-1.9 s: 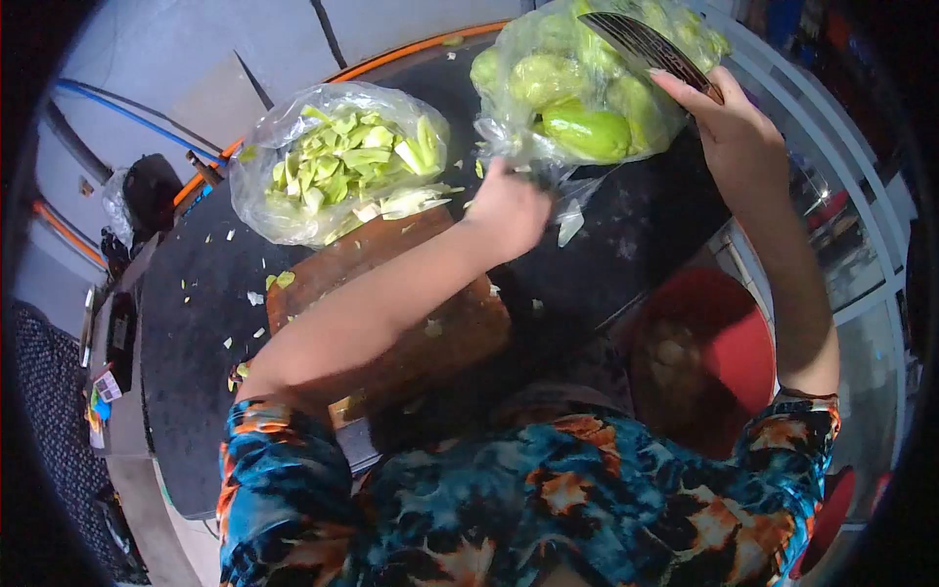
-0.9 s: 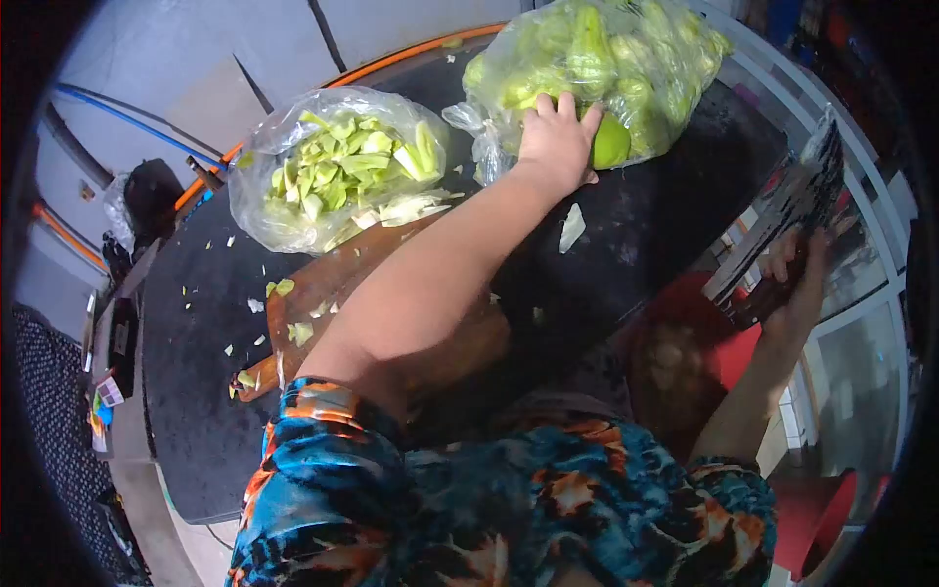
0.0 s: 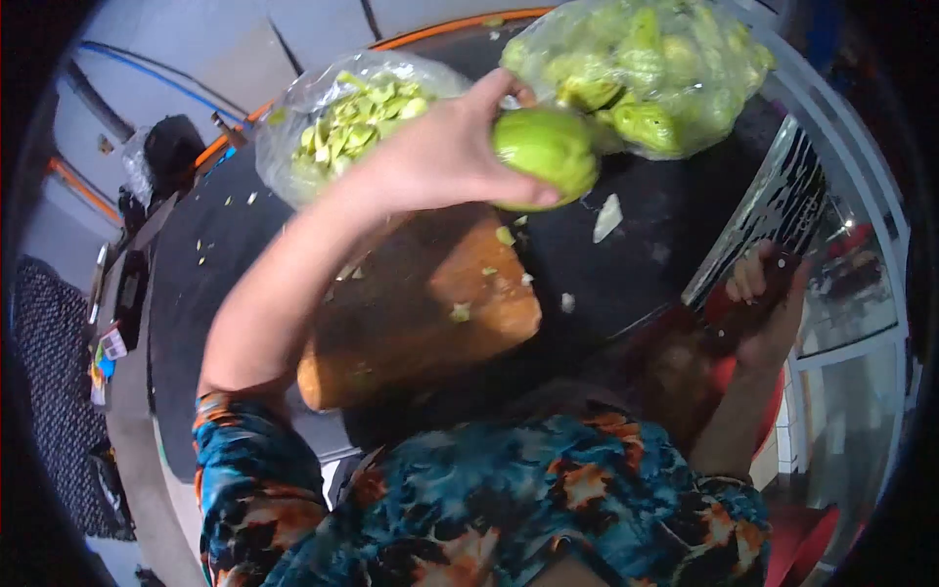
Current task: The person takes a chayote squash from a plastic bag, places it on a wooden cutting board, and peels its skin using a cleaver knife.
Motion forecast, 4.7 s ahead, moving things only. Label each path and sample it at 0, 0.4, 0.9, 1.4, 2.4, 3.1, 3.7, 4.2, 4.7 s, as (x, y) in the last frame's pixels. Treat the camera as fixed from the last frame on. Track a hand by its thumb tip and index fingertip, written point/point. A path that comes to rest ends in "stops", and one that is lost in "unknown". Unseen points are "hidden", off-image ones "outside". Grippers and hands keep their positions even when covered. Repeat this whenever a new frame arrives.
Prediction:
green chayote squash: (543, 156) (382, 261) (361, 285) (361, 256) (371, 242) (342, 280) (336, 274) (336, 274) (357, 262)
striped cleaver with wooden handle: (763, 213) (613, 182) (436, 279) (322, 354) (358, 315) (479, 119) (622, 115) (636, 150) (346, 189)
small round chayote end piece: hidden hidden hidden hidden hidden (486, 230) (431, 160) (394, 117) hidden
left hand: (539, 199)/(521, 111) (404, 297)/(359, 199) (391, 333)/(323, 261) (375, 321)/(336, 256) (391, 313)/(333, 262) (344, 328)/(284, 250) (541, 227)/(544, 193) (411, 135)/(390, 91) (345, 305)/(318, 258)
right hand: (807, 258)/(764, 245) (663, 305)/(612, 278) (506, 351)/(505, 320) (369, 409)/(401, 368) (408, 351)/(441, 308) (522, 172)/(538, 195) (638, 213)/(624, 215) (652, 242)/(631, 245) (386, 234)/(409, 215)

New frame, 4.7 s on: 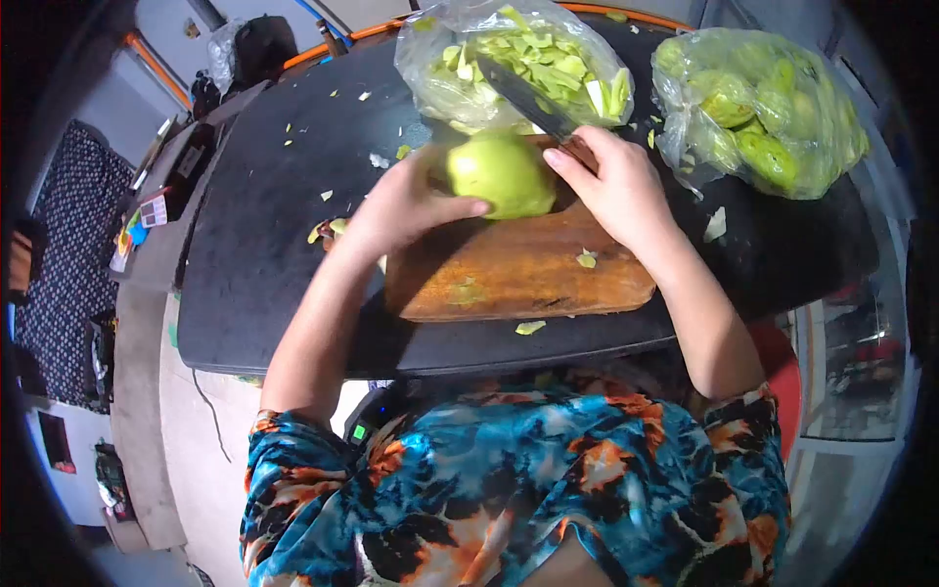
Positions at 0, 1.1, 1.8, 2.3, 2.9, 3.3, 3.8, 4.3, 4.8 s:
green chayote squash: (500, 176) (569, 150) (457, 140) (460, 138) (437, 155) (468, 201) (489, 182) (477, 171) (462, 169)
striped cleaver with wooden handle: (528, 100) (617, 40) (406, 234) (480, 170) (484, 101) (489, 131) (505, 118) (430, 276) (587, 73)
left hand: (487, 210)/(460, 159) (599, 243)/(522, 87) (462, 171)/(433, 121) (504, 197)/(445, 124) (391, 155)/(438, 124) (388, 159)/(485, 149) (510, 227)/(483, 144) (471, 172)/(472, 125) (451, 199)/(440, 140)
right hand: (559, 155)/(577, 149) (623, 97)/(601, 104) (445, 309)/(498, 248) (490, 231)/(550, 205) (541, 162)/(553, 178) (507, 212)/(549, 204) (533, 191)/(559, 195) (482, 365)/(537, 289) (622, 110)/(639, 133)

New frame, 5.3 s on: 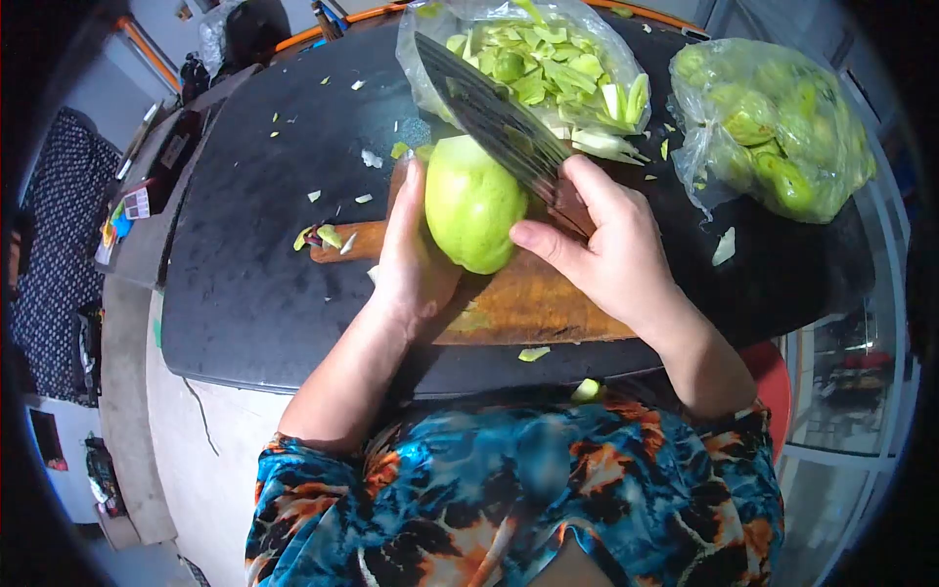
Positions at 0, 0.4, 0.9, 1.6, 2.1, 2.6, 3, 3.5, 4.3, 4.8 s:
green chayote squash: (475, 203) (492, 197) (353, 148) (374, 152) (447, 170) (470, 194) (480, 206) (454, 179) (426, 179) (450, 164)
striped cleaver with wooden handle: (496, 120) (528, 114) (548, 332) (543, 352) (573, 20) (435, 347) (444, 355) (554, 55) (531, 74) (481, 280)
left hand: (404, 158)/(485, 155) (467, 204)/(503, 165) (298, 147)/(354, 122) (325, 143)/(380, 129) (393, 157)/(445, 145) (459, 196)/(455, 140) (471, 260)/(442, 156) (443, 215)/(428, 145) (327, 180)/(444, 143) (347, 209)/(448, 174)
right hand: (514, 227)/(554, 199) (558, 232)/(579, 214) (613, 388)/(600, 361) (601, 386)/(597, 370) (572, 60)/(590, 49) (529, 434)/(565, 363) (525, 449)/(588, 378) (611, 109)/(627, 126) (594, 178)/(598, 173) (543, 382)/(595, 307)

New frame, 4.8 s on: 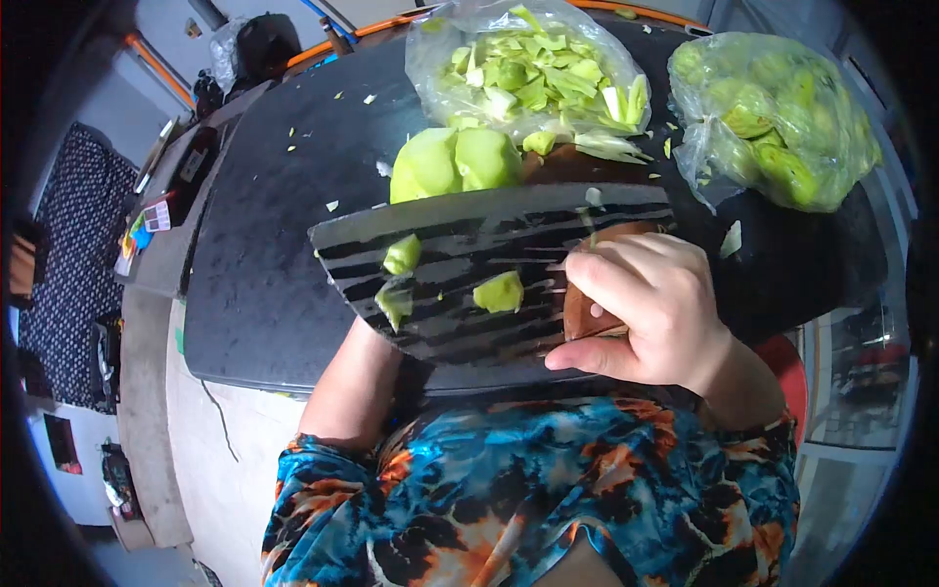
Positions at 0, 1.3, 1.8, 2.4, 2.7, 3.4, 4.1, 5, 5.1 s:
green chayote squash: (455, 170) (494, 194) (458, 182) (481, 191) (480, 196) (482, 195) (459, 174) (509, 184) (509, 182)
striped cleaver with wooden handle: (481, 271) (527, 82) (494, 103) (510, 109) (507, 117) (467, 316) (531, 141) (600, 101) (603, 98)
left hand: (362, 213)/(455, 180) (506, 258)/(457, 145) (357, 183)/(454, 152) (379, 178)/(482, 157) (415, 192)/(492, 168) (396, 207)/(485, 181) (404, 144)/(485, 127) (445, 176)/(512, 165) (434, 173)/(510, 163)
right hand: (541, 364)/(587, 294) (563, 182)/(551, 163) (499, 235)/(521, 186) (515, 228)/(534, 181) (525, 216)/(548, 192) (542, 387)/(578, 338) (589, 215)/(599, 168) (614, 153)/(644, 162) (618, 149)/(646, 163)

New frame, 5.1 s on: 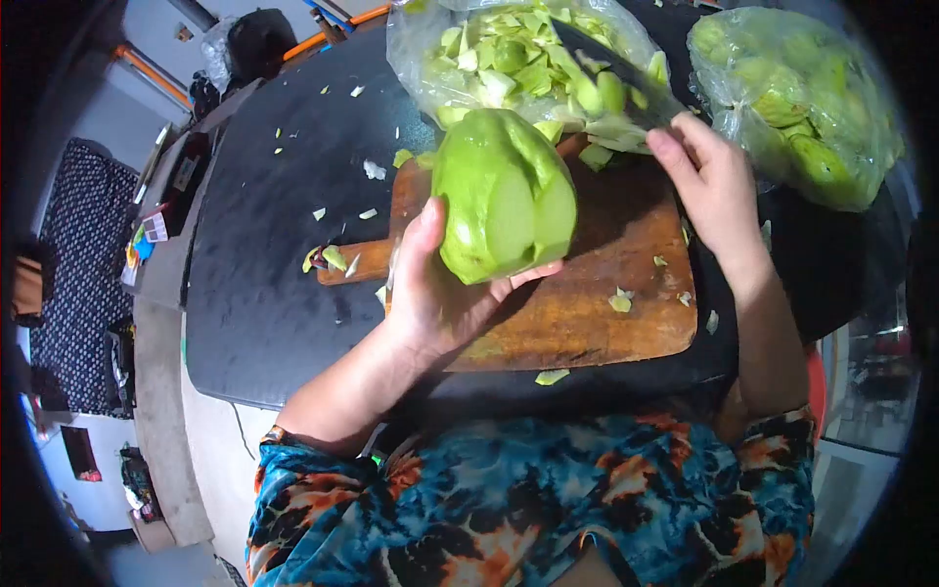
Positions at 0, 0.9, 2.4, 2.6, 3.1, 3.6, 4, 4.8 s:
green chayote squash: (503, 195) (483, 185) (472, 160) (480, 163) (479, 185) (492, 168) (479, 221) (507, 152)
striped cleaver with wooden handle: (619, 81) (582, 111) (521, 246) (521, 249) (631, 79) (510, 270) (539, 188) (535, 215)
left hand: (404, 194)/(506, 168) (423, 199)/(489, 162) (409, 187)/(486, 173) (416, 196)/(495, 180) (439, 219)/(496, 161) (469, 198)/(509, 184) (492, 236)/(514, 169) (502, 249)/(504, 187)
right hand: (641, 145)/(673, 160) (611, 170)/(656, 175) (578, 325)/(634, 279) (573, 331)/(631, 281) (662, 122)/(687, 147) (566, 359)/(618, 292) (581, 251)/(639, 232) (584, 295)/(647, 252)

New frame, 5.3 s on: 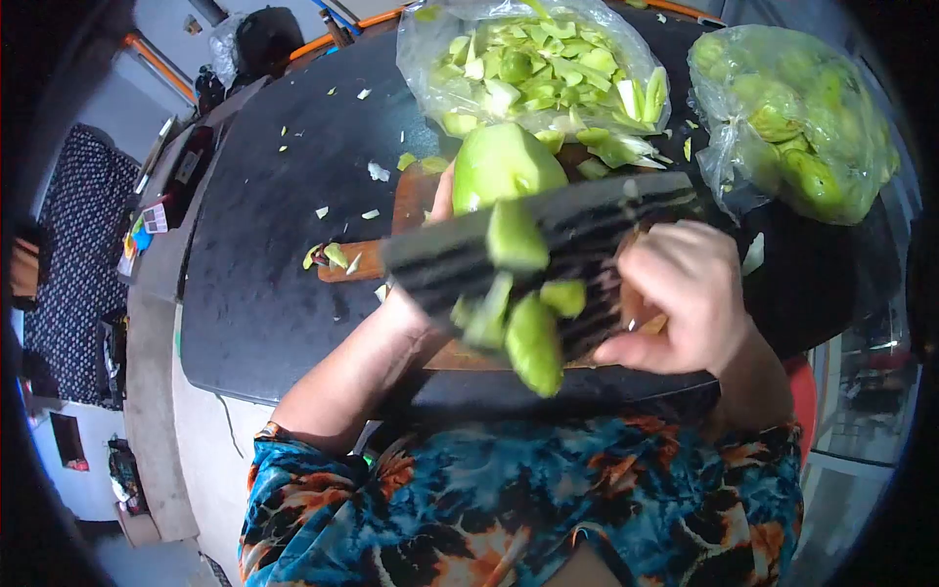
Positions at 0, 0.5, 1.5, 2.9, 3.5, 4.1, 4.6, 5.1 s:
green chayote squash: (506, 172) (520, 198) (507, 193) (507, 188) (523, 205) (513, 187) (521, 205) (516, 158)
striped cleaver with wooden handle: (531, 264) (515, 291) (583, 137) (512, 283) (586, 141) (512, 276) (592, 123) (542, 223)
left hand: (511, 251)/(484, 152) (541, 262)/(485, 147) (519, 239)/(494, 165) (487, 219)/(496, 169) (523, 260)/(515, 173) (506, 229)/(488, 151) (526, 272)/(491, 155) (533, 258)/(502, 159)
right hand: (587, 352)/(644, 295) (561, 374)/(615, 317) (624, 210)/(660, 208) (559, 365)/(607, 307) (617, 195)/(658, 201) (576, 358)/(624, 301) (626, 191)/(664, 197) (591, 306)/(646, 271)

